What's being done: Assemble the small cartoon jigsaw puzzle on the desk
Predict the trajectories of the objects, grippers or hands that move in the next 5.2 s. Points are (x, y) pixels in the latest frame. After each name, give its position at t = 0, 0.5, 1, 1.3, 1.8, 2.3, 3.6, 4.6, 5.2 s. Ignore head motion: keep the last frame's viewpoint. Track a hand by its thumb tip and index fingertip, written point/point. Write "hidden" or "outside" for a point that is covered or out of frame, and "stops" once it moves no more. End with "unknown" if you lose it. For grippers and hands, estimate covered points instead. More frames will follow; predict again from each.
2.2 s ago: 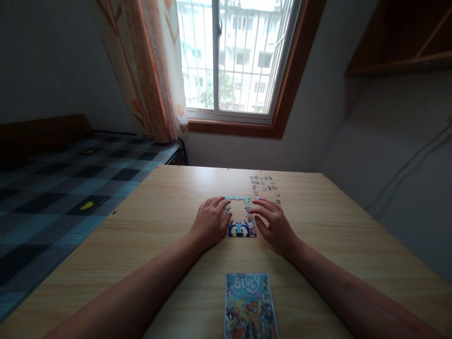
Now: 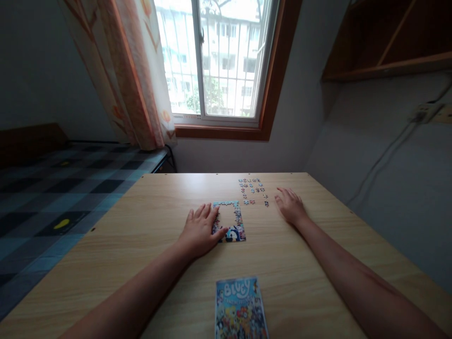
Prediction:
small jigsaw piece: (258, 181) (258, 181) (258, 181) (258, 181) (258, 181) (258, 181) (261, 181) (269, 186) (272, 185)
left hand: (226, 228)/(218, 209) (226, 229)/(220, 211) (225, 233)/(218, 213) (221, 226)/(216, 210) (212, 217)/(209, 206) (214, 220)/(210, 208) stops
right hand: (278, 196)/(277, 190) (274, 198)/(274, 190) (272, 192)/(273, 185) (272, 187)/(274, 181) (274, 185)/(274, 179) (271, 186)/(268, 179) (264, 182)/(260, 178) (270, 185)/(272, 186) (273, 184)/(272, 184)

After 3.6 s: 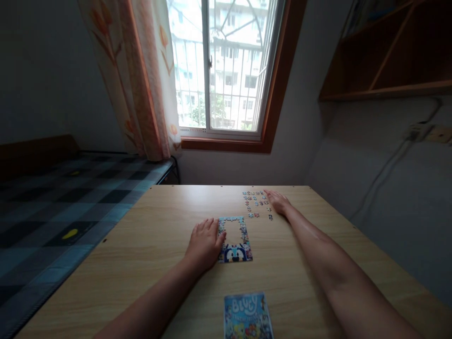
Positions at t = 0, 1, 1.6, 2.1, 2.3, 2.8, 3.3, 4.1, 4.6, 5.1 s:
small jigsaw piece: (265, 193) (273, 198) (276, 198) (282, 209) (285, 218) (285, 219) (285, 221) (239, 241) stops
left hand: (222, 233)/(218, 220) (223, 234)/(219, 221) (223, 234)/(219, 221) (224, 233)/(219, 220) (224, 233)/(220, 220) (224, 233)/(220, 220) (225, 233)/(221, 221) (232, 245)/(229, 222) stops
right hand: (268, 194)/(264, 191) (274, 197)/(275, 199) (277, 197)/(276, 197) (285, 211)/(283, 210) (289, 219)/(289, 220) (289, 221)/(288, 221) (287, 227)/(289, 227) (243, 240)/(240, 240) stops

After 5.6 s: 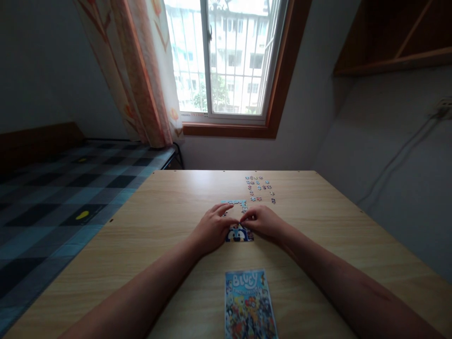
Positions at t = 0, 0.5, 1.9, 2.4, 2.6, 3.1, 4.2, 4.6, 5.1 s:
small jigsaw piece: (264, 187) (264, 187) (264, 187) (264, 187) (264, 187) (263, 189) (258, 216) (258, 215) (260, 219)
left hand: (227, 225)/(239, 224) (226, 223)/(237, 225) (224, 223)/(238, 225) (223, 219)/(234, 219) (214, 208)/(223, 205) (211, 205)/(218, 200) stops
right hand: (242, 224)/(239, 223) (242, 223)/(239, 223) (242, 223)/(240, 222) (252, 204)/(249, 205) (268, 193)/(267, 186) (264, 191)/(264, 186) (260, 212)/(255, 212) (263, 215)/(256, 217) (261, 222)/(264, 220)

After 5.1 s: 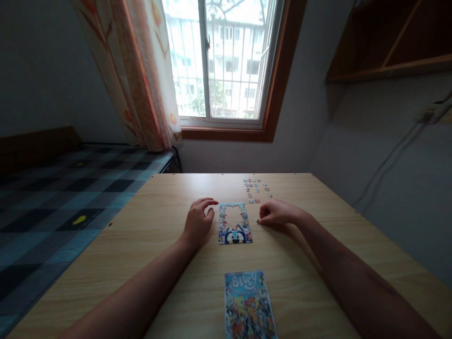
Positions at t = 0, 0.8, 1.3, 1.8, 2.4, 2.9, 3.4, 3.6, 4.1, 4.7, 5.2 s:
small jigsaw piece: (258, 221) (233, 217) (232, 219) (230, 224) (229, 228) stops
left hand: (210, 208)/(217, 204) (230, 220)/(232, 216) (228, 219)/(230, 218) (225, 225)/(227, 225) (222, 218)/(225, 215) (225, 224)/(226, 221) (225, 221)/(226, 218) (223, 215)/(222, 207) (228, 222)/(220, 206) (227, 221)/(220, 205) (227, 222)/(223, 207)
right hand: (260, 224)/(263, 223) (234, 219)/(236, 217) (234, 217)/(233, 216) (235, 224)/(230, 228) (234, 228)/(230, 232) (234, 229)/(230, 233) (240, 217)/(233, 216) (248, 210)/(239, 211) (240, 216)/(235, 222) (259, 209)/(250, 193) (272, 199)/(267, 185)

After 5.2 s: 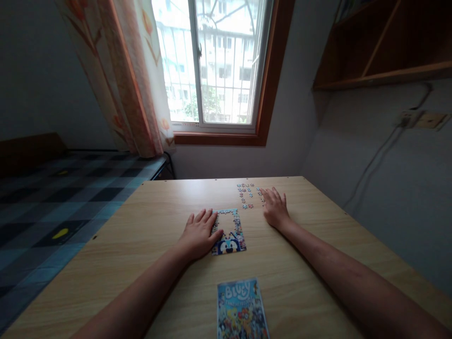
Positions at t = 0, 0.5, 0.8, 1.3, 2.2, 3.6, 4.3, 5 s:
right hand: (266, 204)/(260, 190) (253, 196)/(251, 196) (242, 193)/(245, 195) (251, 185)/(251, 186) (258, 182)/(255, 181) (275, 188)/(279, 184) (275, 192)/(279, 187) (275, 190)/(276, 186)

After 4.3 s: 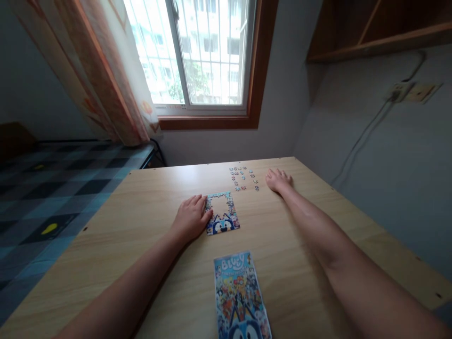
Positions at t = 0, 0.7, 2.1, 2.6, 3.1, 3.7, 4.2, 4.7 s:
small jigsaw piece: (253, 176) (253, 176) (266, 178) (267, 183) (256, 179) (222, 210) (221, 217) (220, 217)
right hand: (266, 174)/(269, 169) (265, 173)/(267, 168) (266, 179)/(266, 179) (268, 184)/(268, 183) (256, 178)/(255, 176) (223, 211)/(222, 206) (223, 215)/(222, 210) (223, 215)/(220, 213)

